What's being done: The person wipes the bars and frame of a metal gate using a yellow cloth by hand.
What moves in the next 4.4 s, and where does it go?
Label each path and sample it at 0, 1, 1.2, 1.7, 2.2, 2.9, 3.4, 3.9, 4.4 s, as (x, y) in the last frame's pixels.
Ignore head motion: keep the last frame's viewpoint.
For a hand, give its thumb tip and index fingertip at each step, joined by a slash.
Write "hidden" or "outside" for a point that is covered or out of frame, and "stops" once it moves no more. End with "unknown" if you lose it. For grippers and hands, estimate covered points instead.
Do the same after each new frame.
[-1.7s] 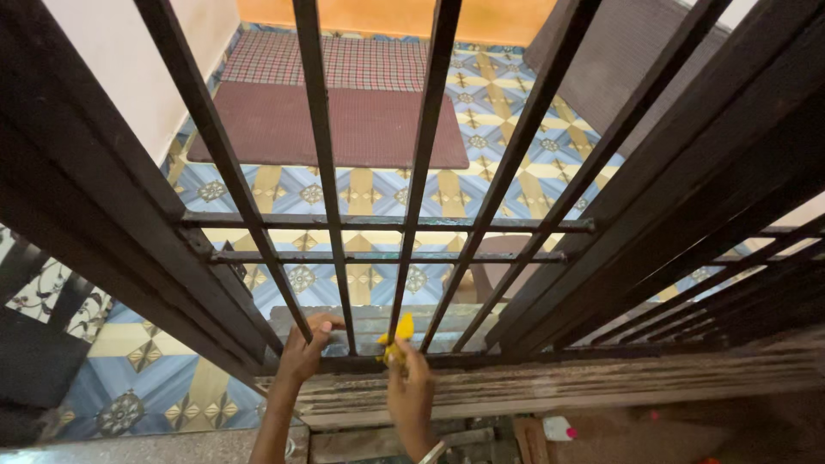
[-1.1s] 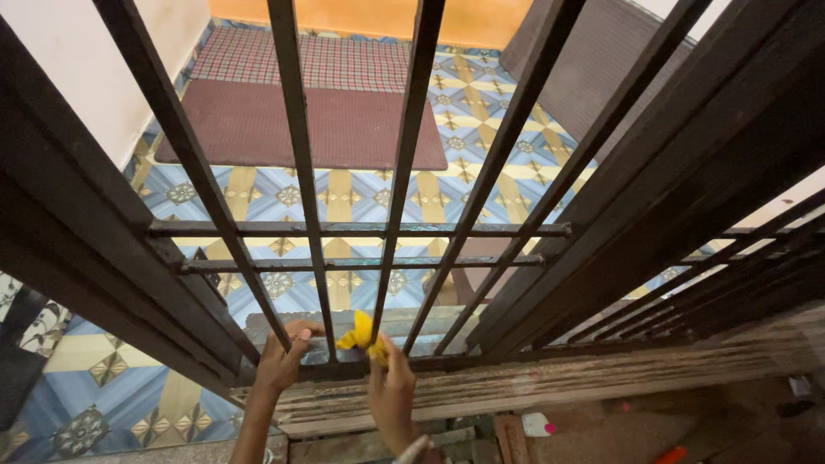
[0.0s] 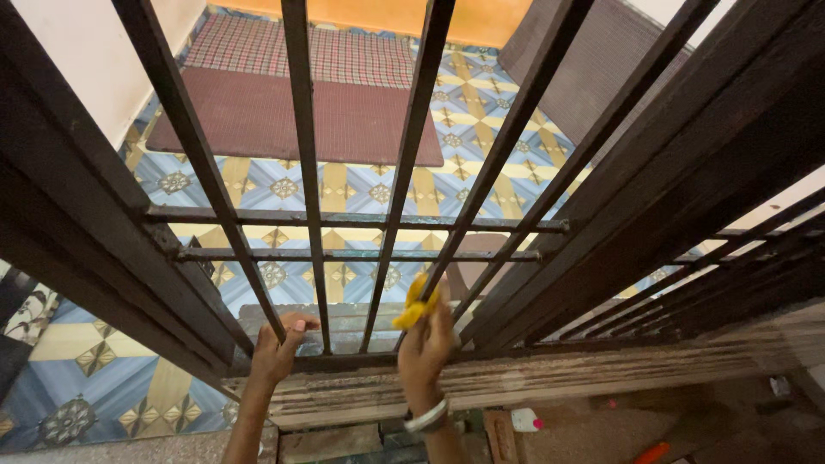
yellow cloth: (418, 303) (419, 290) (404, 330) (423, 286) (411, 336) (400, 308) (418, 276) (399, 297) (393, 329)
left hand: (302, 320)/(313, 321) (256, 294)/(261, 288) (263, 296)/(275, 289) (269, 292)/(287, 296) (275, 293)/(289, 299) stops
right hand: (418, 306)/(421, 288) (423, 304)/(433, 281) (407, 337)/(412, 318) (422, 297)/(440, 275) (405, 339)/(407, 332) (395, 324)/(393, 311) (413, 296)/(406, 274) (399, 318)/(391, 302) (382, 344)/(380, 333)

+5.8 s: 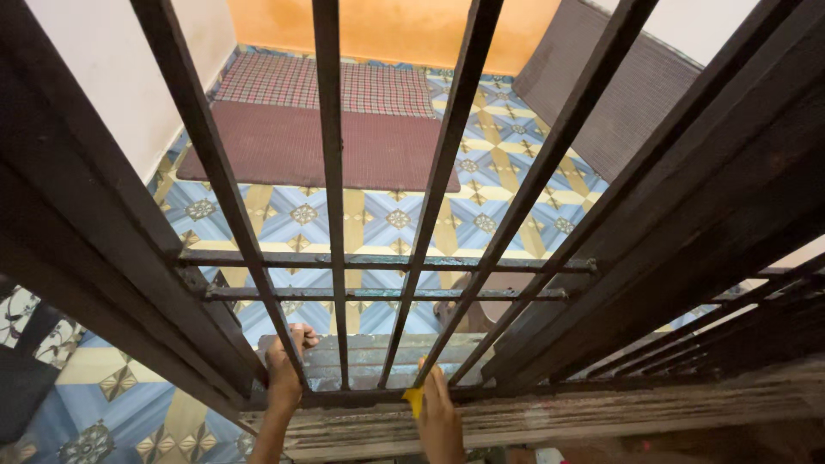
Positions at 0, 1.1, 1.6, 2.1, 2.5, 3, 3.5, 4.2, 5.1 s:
yellow cloth: (416, 393) (428, 405) (457, 389) (458, 400) (454, 404) (479, 359) (475, 343) (483, 334) (517, 321)
right hand: (423, 400)/(424, 363) (438, 408)/(429, 367) (453, 403)/(466, 366) (463, 413)/(465, 378) (462, 405)/(462, 373) (502, 352)/(477, 335) (502, 333)/(483, 311) (518, 339)/(514, 305) (499, 341)/(503, 314)

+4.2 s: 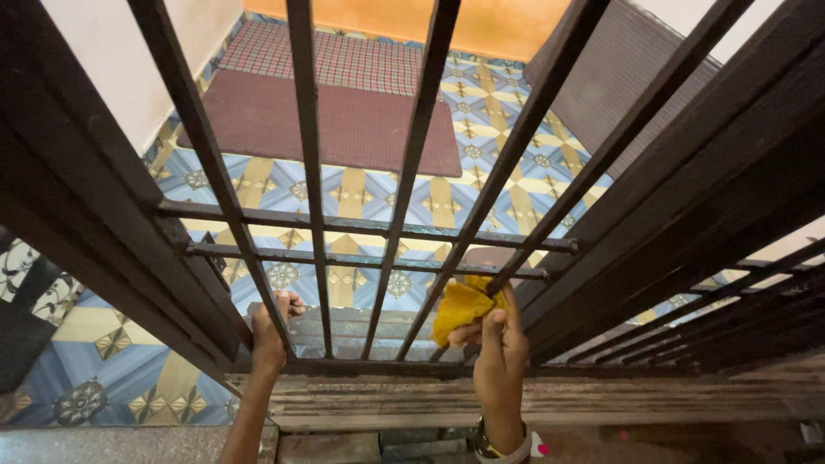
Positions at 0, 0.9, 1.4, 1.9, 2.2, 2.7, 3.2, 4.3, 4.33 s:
yellow cloth: (464, 305) (498, 294) (492, 311) (467, 315) (491, 297) (487, 303) (481, 318) (452, 353) (454, 350)
right hand: (497, 311)/(497, 280) (479, 313)/(484, 287) (469, 325)/(478, 308) (458, 324)/(463, 315) (473, 296)/(488, 291) (462, 300)/(475, 300) (453, 318)/(463, 316) (429, 351)/(433, 342) (432, 346)/(436, 338)

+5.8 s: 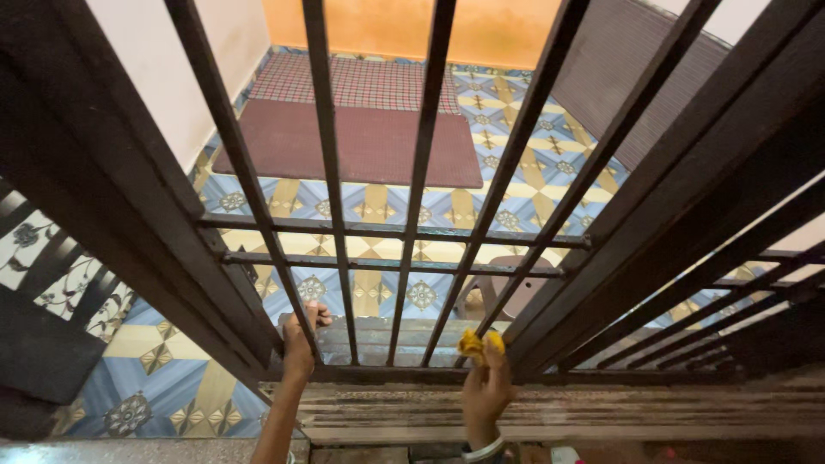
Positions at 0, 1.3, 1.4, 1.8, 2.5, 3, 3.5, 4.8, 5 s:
yellow cloth: (480, 345) (545, 286) (542, 291) (558, 287) (534, 310) (537, 326) (539, 322) (503, 348) (510, 342)
right hand: (478, 355)/(486, 344) (534, 297)/(553, 286) (524, 300)/(539, 293) (535, 287)/(547, 292) (508, 318)/(520, 319) (511, 327)/(519, 332) (507, 321)/(516, 325) (494, 347)/(500, 345) (498, 346)/(505, 341)

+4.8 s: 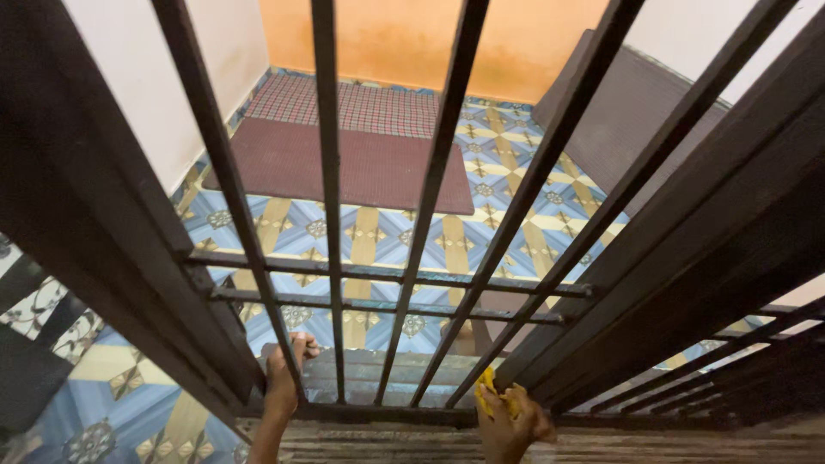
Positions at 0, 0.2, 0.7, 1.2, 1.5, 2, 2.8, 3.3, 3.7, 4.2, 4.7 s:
yellow cloth: (496, 391) (504, 383) (481, 397) (477, 403) (474, 408) (464, 420) (458, 419) (452, 420) (451, 417) (451, 420) (424, 409)
right hand: (487, 388)/(494, 387) (491, 387)/(499, 383) (474, 406)/(482, 398) (474, 425)/(470, 405) (469, 412)/(470, 393) (467, 405)/(468, 387) (463, 403)/(471, 388) (465, 394)/(458, 381) (464, 393)/(458, 382) (448, 416)/(445, 399) (430, 398)/(439, 378)

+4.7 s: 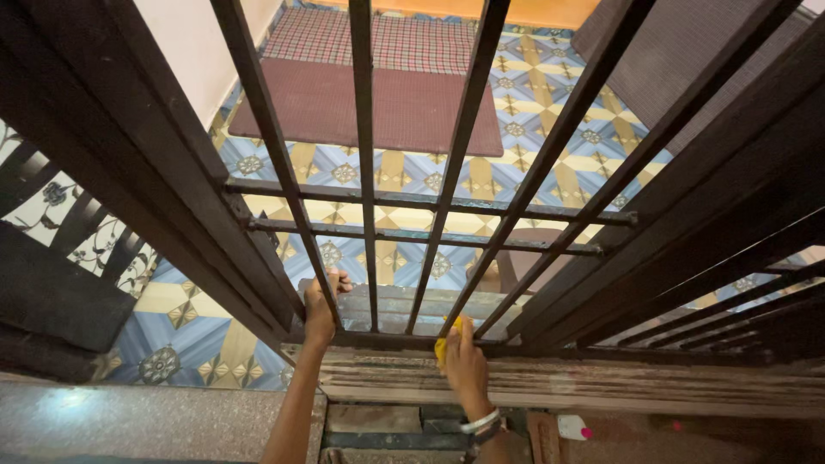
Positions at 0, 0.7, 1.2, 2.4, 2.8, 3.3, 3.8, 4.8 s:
yellow cloth: (447, 340) (463, 333) (455, 330) (447, 316) (448, 325) (462, 291) (445, 353) (415, 389)
left hand: (333, 272)/(345, 278) (333, 272)/(345, 279) (332, 273)/(344, 279) (332, 273)/(343, 279) (336, 273)/(344, 279) (334, 273)/(345, 278) (327, 286)/(338, 272) (421, 401)/(414, 372)
right hand: (453, 330)/(462, 313) (460, 338)/(464, 318) (473, 322)/(453, 315) (469, 314)/(446, 311) (467, 327)/(443, 327) (487, 300)/(464, 293) (453, 353)/(440, 353) (421, 388)/(421, 371)

